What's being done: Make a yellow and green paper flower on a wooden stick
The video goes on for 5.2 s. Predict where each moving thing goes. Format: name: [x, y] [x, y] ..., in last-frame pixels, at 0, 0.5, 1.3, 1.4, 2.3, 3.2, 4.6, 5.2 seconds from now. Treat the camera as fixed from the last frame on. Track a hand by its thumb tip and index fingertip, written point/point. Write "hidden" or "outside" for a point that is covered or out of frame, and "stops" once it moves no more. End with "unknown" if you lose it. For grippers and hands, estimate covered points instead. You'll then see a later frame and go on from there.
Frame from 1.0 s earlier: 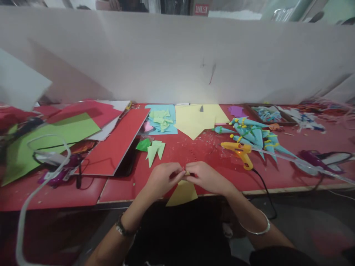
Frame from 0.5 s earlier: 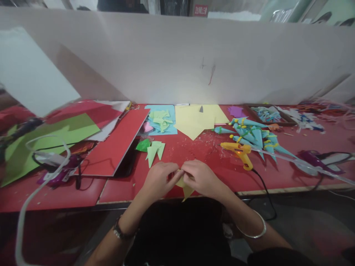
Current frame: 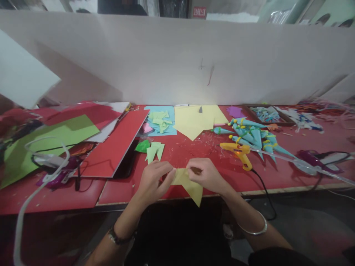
yellow folded paper: [189, 184] [179, 167] [201, 164] [197, 163] [190, 173] [187, 176] [171, 160] [158, 155]
left hand: [173, 170]/[170, 181] [158, 161]/[158, 174] [173, 162]/[175, 159] [173, 162]/[175, 151] [184, 155]/[180, 165] [180, 152]/[170, 166] [161, 156]/[158, 161] [174, 159]/[172, 169]
right hand: [190, 171]/[191, 177] [203, 161]/[203, 167] [201, 154]/[202, 164] [197, 157]/[204, 165] [192, 159]/[194, 170] [191, 159]/[196, 172] [192, 161]/[191, 166] [185, 161]/[191, 172]

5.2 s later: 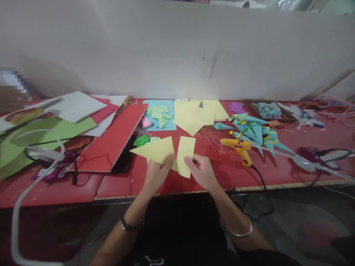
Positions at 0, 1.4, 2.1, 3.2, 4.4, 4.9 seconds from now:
yellow folded paper: [157, 151] [156, 161] [162, 155] [167, 157] [181, 174] [181, 170]
yellow paper strip: [185, 155] [161, 119] stops
left hand: [173, 155]/[171, 165] [166, 168]/[163, 178] [177, 166]/[177, 153] [180, 167]/[181, 154] [174, 172]/[190, 169] [174, 175]/[178, 176]
right hand: [185, 157]/[191, 168] [167, 115]/[166, 112] [176, 162]/[171, 145] [175, 165]/[177, 146] [192, 167]/[186, 167] [199, 170]/[190, 171]

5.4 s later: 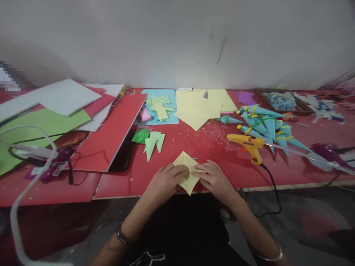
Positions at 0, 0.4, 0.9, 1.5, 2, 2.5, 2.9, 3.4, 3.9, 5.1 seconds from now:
yellow folded paper: [186, 171] [186, 163] [185, 164] [184, 164] [184, 164] [183, 164] [185, 162] [185, 164] hidden [189, 175]
left hand: [179, 182]/[189, 173] [179, 174]/[182, 171] [176, 167]/[171, 173] [175, 165]/[171, 169] [174, 170]/[181, 161] [172, 172]/[180, 160] stops
right hand: [200, 177]/[191, 175] [195, 171]/[195, 174] [193, 164]/[199, 171] [193, 162]/[198, 169] [193, 161]/[197, 167] [194, 160]/[197, 166] [179, 178]/[173, 171] [196, 179]/[189, 171] [214, 178]/[207, 170] [195, 163]/[195, 168]

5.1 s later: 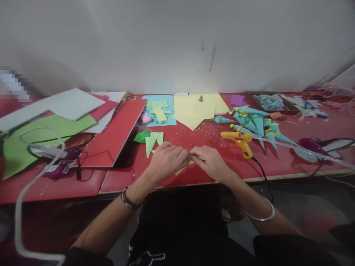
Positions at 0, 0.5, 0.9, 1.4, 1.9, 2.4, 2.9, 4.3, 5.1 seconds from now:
yellow folded paper: [185, 166] [185, 163] [187, 163] [186, 169] [185, 166] [185, 154] [186, 143] [171, 127] [174, 125]
left hand: [186, 153]/[182, 158] [170, 153]/[167, 160] [160, 146]/[159, 150] [184, 159]/[176, 166] [180, 159]/[176, 164] [174, 150]/[172, 157] [181, 156]/[178, 131] [165, 129]/[167, 130] [172, 129]/[174, 136]
right hand: [190, 155]/[190, 160] [193, 156]/[197, 162] [198, 155]/[200, 161] [189, 157]/[188, 161] [202, 155]/[202, 159] [198, 148]/[194, 146] [192, 138]/[199, 145] [190, 138]/[178, 129] [187, 128]/[189, 132]

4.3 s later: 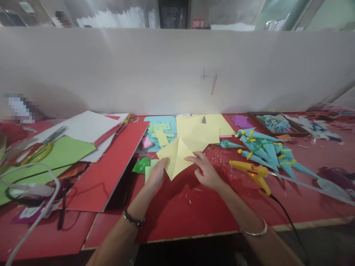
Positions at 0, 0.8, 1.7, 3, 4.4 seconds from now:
yellow folded paper: [176, 157] [180, 155] [185, 158] [185, 166] [184, 166]
left hand: [169, 159]/[172, 158] [178, 160]/[179, 167] [185, 164]/[184, 168] [188, 170]/[187, 170] [187, 169]/[186, 168]
right hand: [197, 169]/[184, 160] [194, 159]/[196, 162] [189, 163]/[188, 168] [184, 174]/[180, 170] [188, 166]/[186, 170]

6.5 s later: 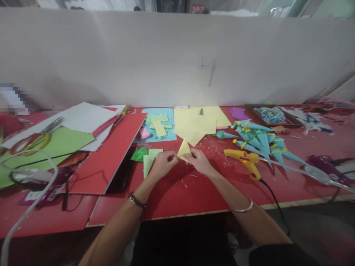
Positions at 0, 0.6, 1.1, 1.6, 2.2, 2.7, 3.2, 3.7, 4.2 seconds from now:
yellow folded paper: [184, 151] [184, 151] [184, 153] [184, 153] [183, 165] [184, 164] [178, 156] [184, 158] [183, 157]
left hand: [175, 158]/[173, 163] [179, 157]/[175, 164] [181, 156]/[176, 164] [178, 154]/[174, 164] [182, 157]/[175, 167] [182, 156]/[177, 167] [173, 150]/[174, 159] [178, 153]/[179, 166] [180, 155]/[175, 166]
right hand: [183, 154]/[186, 159] [183, 155]/[186, 160] [184, 153]/[186, 160] [185, 152]/[186, 160] [183, 155]/[185, 160] [188, 148]/[189, 157] [179, 170]/[174, 154] [182, 156]/[185, 160] [185, 154]/[185, 144]

